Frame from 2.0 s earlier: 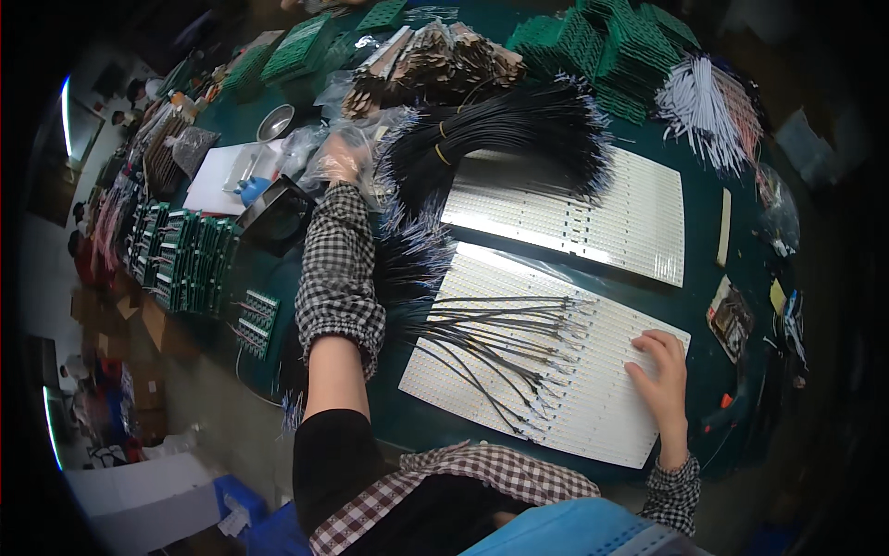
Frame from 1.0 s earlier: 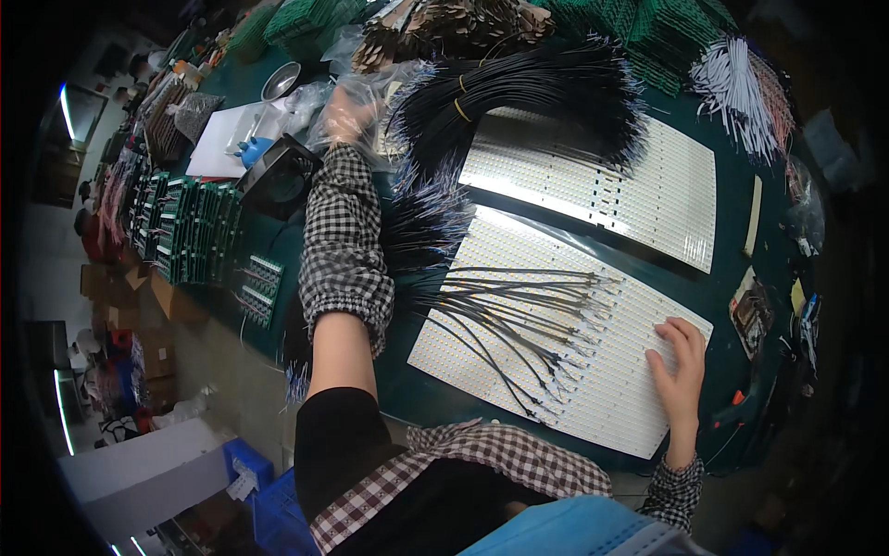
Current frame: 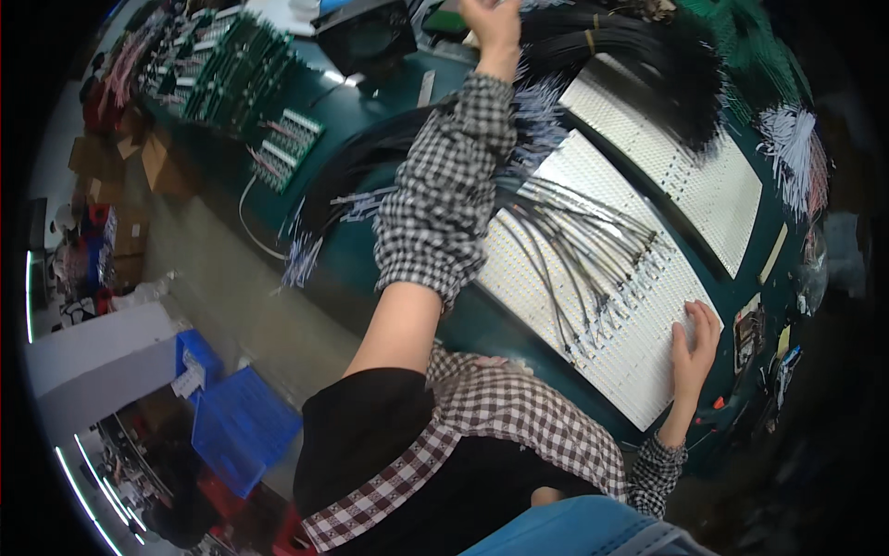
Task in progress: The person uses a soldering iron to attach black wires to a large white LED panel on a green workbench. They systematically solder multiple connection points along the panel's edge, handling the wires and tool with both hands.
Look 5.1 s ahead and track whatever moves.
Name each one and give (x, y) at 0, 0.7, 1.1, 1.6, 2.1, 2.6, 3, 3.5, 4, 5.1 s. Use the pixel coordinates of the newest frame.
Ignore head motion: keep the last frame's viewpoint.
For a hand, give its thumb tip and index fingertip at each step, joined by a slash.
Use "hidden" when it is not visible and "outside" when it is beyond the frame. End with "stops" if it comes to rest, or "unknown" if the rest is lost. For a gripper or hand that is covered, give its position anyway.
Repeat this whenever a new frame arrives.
left hand: outside outside (525, 2)/outside outside outside outside outside (480, 18)/(473, 7) (450, 9)/(445, 9) (364, 82)/(342, 70)
right hand: (678, 326)/(689, 305) (687, 325)/(696, 305) (689, 326)/(698, 306) (692, 327)/(699, 306) (692, 322)/(700, 304) (490, 89)/(478, 67) (484, 15)/(494, 5) (483, 21)/(499, 16) (472, 13)/(479, 9) (461, 75)/(458, 72)

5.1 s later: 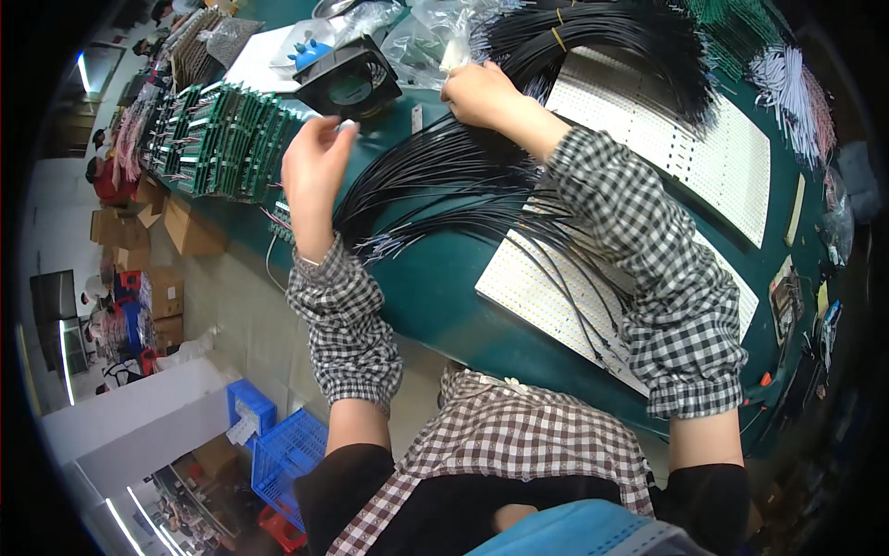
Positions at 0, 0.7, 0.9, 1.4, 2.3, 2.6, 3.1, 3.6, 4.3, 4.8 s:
left hand: (360, 128)/(337, 119) (374, 115)/(330, 108) (375, 117)/(332, 113) (380, 115)/(345, 102) (365, 123)/(320, 113) (440, 157)/(438, 121) outside outside (729, 542)/(749, 533) (656, 497)/(629, 474)
right hand: (457, 100)/(453, 97) (505, 108)/(494, 92) (476, 103)/(462, 86) (396, 112)/(401, 82) (527, 113)/(517, 93) (704, 229)/(693, 197) (693, 362)/(696, 341) (699, 375)/(703, 359) (721, 355)/(723, 344) (716, 345)/(717, 336)

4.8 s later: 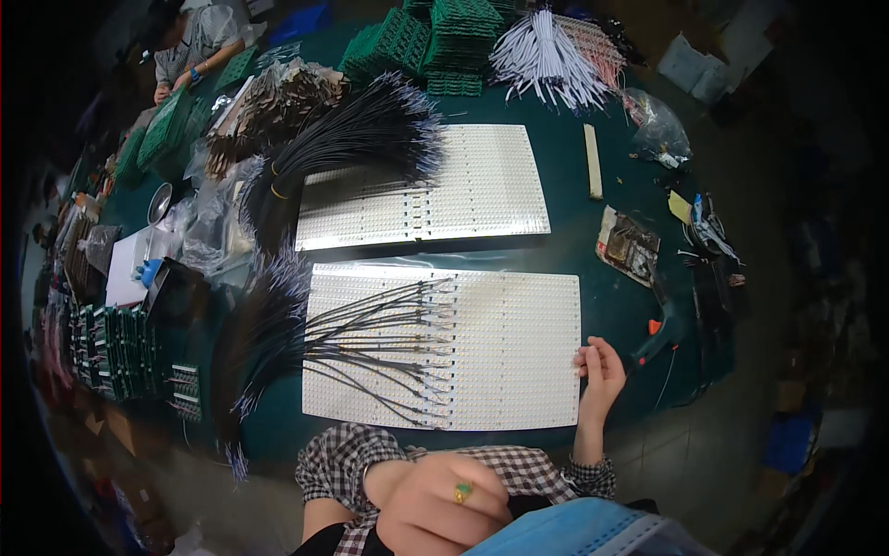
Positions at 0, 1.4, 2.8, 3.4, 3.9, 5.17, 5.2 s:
left hand: (443, 555)/(445, 537) (412, 308)/(409, 290) outside/(442, 542) (399, 413)/(404, 444) (409, 389)/(425, 420) (544, 492)/(577, 483) (544, 492)/(578, 484)
right hand: (592, 347)/(590, 338) (617, 357)/(609, 344) (609, 345)/(602, 335) (628, 340)/(615, 325) (628, 352)/(619, 353) (651, 353)/(649, 344) (651, 353)/(649, 344)

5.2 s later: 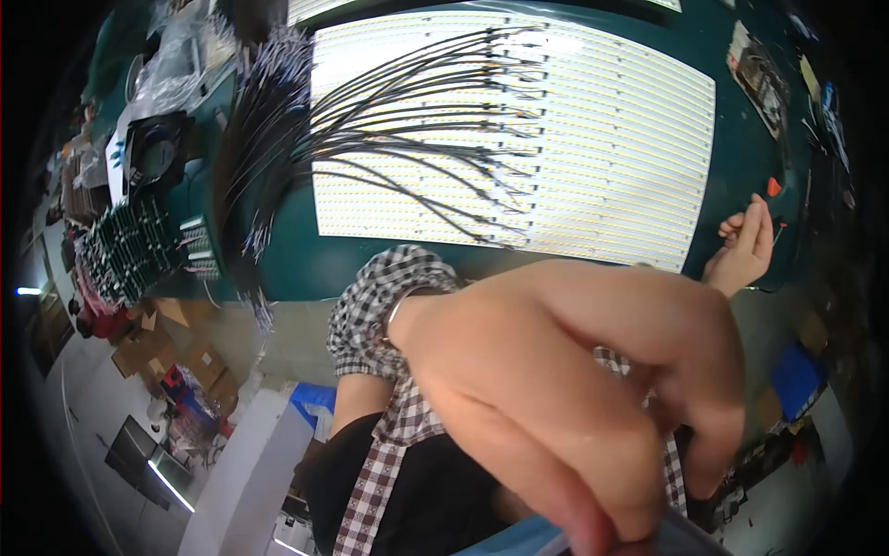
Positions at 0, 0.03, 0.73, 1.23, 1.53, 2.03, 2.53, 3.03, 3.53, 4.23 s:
left hand: (639, 484)/(702, 487) (639, 486)/(702, 489) (592, 536)/(670, 528) outside (443, 541)/(634, 552) outside/(612, 546) (447, 196)/(449, 167) (471, 230)/(477, 208) (491, 242)/(507, 226) (321, 197)/(291, 140)

